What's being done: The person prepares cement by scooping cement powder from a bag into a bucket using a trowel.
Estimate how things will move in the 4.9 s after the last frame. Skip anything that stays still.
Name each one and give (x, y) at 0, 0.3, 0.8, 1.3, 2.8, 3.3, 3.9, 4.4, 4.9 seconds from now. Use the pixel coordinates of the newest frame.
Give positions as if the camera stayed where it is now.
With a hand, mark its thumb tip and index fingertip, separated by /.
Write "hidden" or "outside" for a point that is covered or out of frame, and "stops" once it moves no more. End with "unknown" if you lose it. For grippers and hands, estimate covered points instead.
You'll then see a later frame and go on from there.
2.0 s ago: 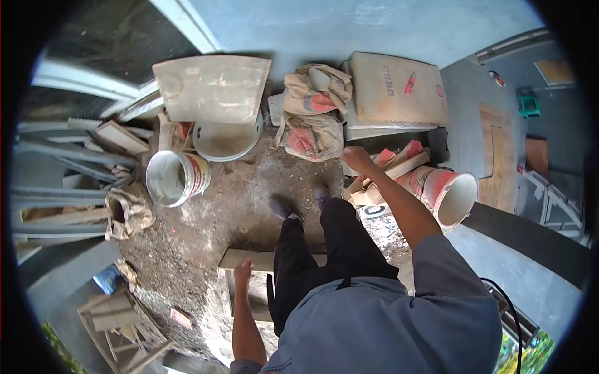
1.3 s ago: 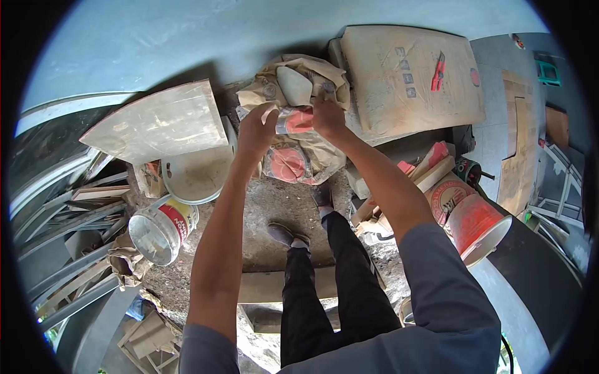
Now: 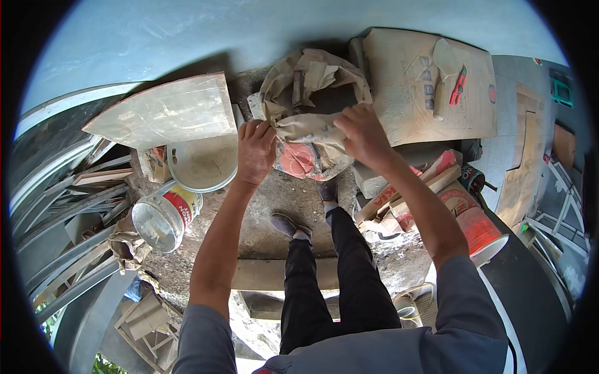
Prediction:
brown paper cement bag: (314, 98) (318, 104) (311, 106) (312, 81) (315, 72) (329, 85) (324, 87) (341, 98) (336, 100)
left hand: (272, 135)/(276, 130) (294, 97)/(292, 93) (292, 112)/(288, 113) (247, 68)/(244, 76) (326, 109)/(304, 76) (354, 157)/(353, 159) (367, 169)/(368, 158) (355, 189)/(368, 173) (347, 195)/(361, 178)
right hand: (348, 137)/(341, 128) (343, 156)/(339, 146) (319, 82)/(319, 71) (353, 42)/(354, 42) (375, 61)/(381, 61) (388, 50)/(394, 51) (366, 86)/(374, 86) (399, 91)/(410, 95) (397, 150)/(397, 163)

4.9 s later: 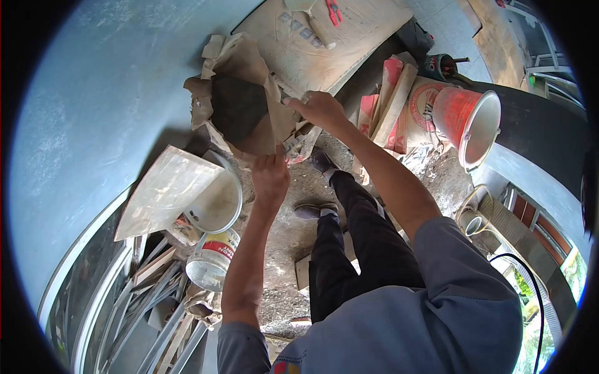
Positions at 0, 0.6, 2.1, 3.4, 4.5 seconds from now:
metal trowel with wooden handle: (307, 11) (307, 11) (307, 11) hidden (226, 108)
red plastic bucket: (467, 123) (467, 123) (293, 159) (300, 153) (297, 167)
left hand: (283, 162)/(280, 143) (308, 149)/(281, 124) (292, 188)/(290, 185) (280, 184)/(283, 182) (283, 206)/(284, 198)
right hand: (289, 102)/(309, 108) (466, 163)/(436, 162) (339, 95)/(341, 95) (242, 91)/(240, 86) (235, 98)/(246, 93)

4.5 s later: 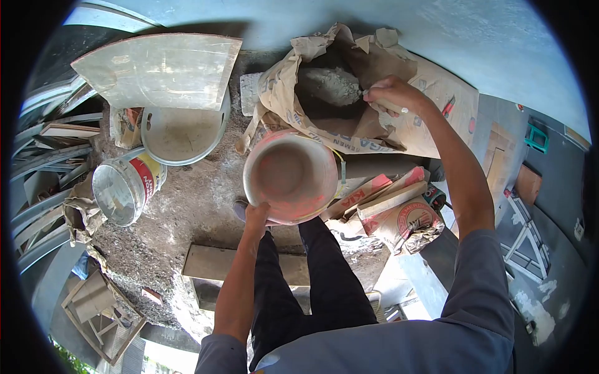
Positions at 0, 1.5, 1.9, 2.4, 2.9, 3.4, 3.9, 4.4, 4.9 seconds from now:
metal trowel with wooden handle: (344, 90) (282, 184) (293, 196) (346, 68) (342, 76) (338, 85) (334, 93) (362, 104) (307, 205)
red plastic bucket: (291, 177) (291, 160) (294, 160) (295, 168) (295, 166) (292, 166) (288, 166) (295, 167) (299, 166)
left hand: (267, 204)/(268, 197) (259, 200)/(259, 193) (260, 195)/(261, 193) (267, 195)/(263, 191) (265, 187)/(264, 185) (266, 191)/(264, 184) (267, 190)/(266, 185) (268, 202)/(269, 196) (267, 208)/(268, 205)
right hand: (369, 97)/(374, 104) (305, 193)/(306, 186) (338, 227)/(342, 213) (361, 84)/(367, 82) (333, 95)/(336, 92) (320, 101)/(329, 105) (352, 98)/(358, 102) (400, 119)/(401, 123) (341, 213)/(349, 217)

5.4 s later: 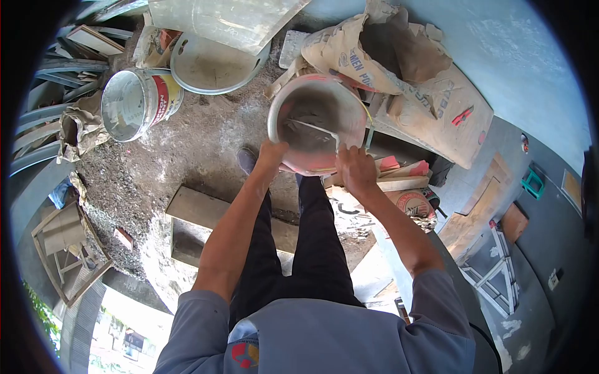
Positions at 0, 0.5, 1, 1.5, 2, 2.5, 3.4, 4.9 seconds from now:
metal trowel with wooden handle: (320, 130) (429, 59) hidden hidden hidden (395, 53) (333, 125) hidden
red plastic bucket: (317, 124) (316, 119) (314, 117) (308, 114) (314, 113) (317, 115) (312, 125) (313, 113)
left hand: (288, 144)/(287, 141) (286, 140)/(286, 136) (288, 139)/(287, 133) (281, 137)/(279, 131) (287, 135)/(287, 129) (288, 137)/(287, 133) (284, 149)/(283, 146) (287, 131)/(286, 128)
right hand: (341, 159)/(345, 149) (448, 88)/(452, 88) (395, 62)/(396, 60) (370, 79)/(371, 73) (378, 62)/(382, 70) (419, 66)/(417, 71) (359, 143)/(363, 150) (379, 64)/(383, 65)

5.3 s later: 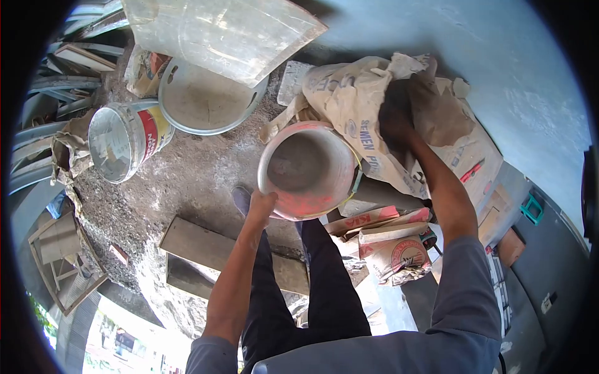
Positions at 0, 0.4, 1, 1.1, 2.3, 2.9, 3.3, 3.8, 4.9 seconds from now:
metal trowel with wooden handle: hidden hidden (395, 115) (405, 113) (326, 176) (471, 178) (408, 107) hidden (402, 123)
red plastic bucket: (307, 171) (310, 175) (316, 181) (317, 183) (320, 174) (316, 177) (316, 174) stops
left hand: (274, 195)/(273, 187) (276, 197)/(276, 190) (282, 206)/(281, 197) (282, 207)/(282, 198) (289, 192)/(285, 183) (283, 194)/(279, 185) (286, 189)/(284, 179) stops
right hand: (371, 120)/(375, 118) (375, 116)/(377, 123) (419, 127)/(417, 126) (431, 129)/(428, 130) (336, 201)/(341, 196) (473, 232)/(481, 220) (409, 124)/(411, 122) (389, 113)/(392, 103) (425, 134)/(424, 139)

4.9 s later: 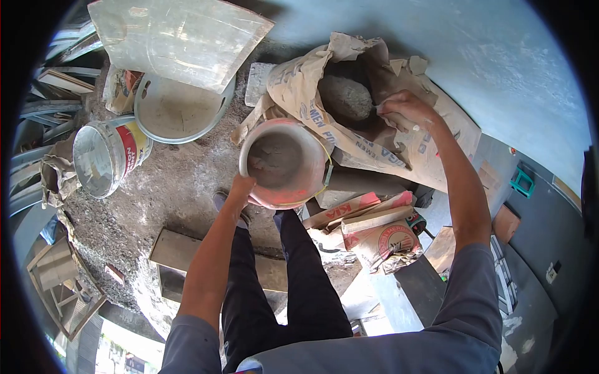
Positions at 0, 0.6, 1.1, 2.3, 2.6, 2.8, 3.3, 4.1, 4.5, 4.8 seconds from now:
metal trowel with wooden handle: (358, 101) (391, 162) (295, 173) (374, 88) hidden hidden hidden hidden (336, 101) (337, 101)
right hand: (381, 107)/(383, 113) (427, 191)/(421, 194) (314, 187)/(320, 193) (374, 91)/(382, 90) (342, 85)/(345, 87) (352, 104)/(354, 105) (349, 82)/(349, 79) (355, 112)/(358, 112) (347, 111)/(350, 112) (349, 108)/(349, 111)

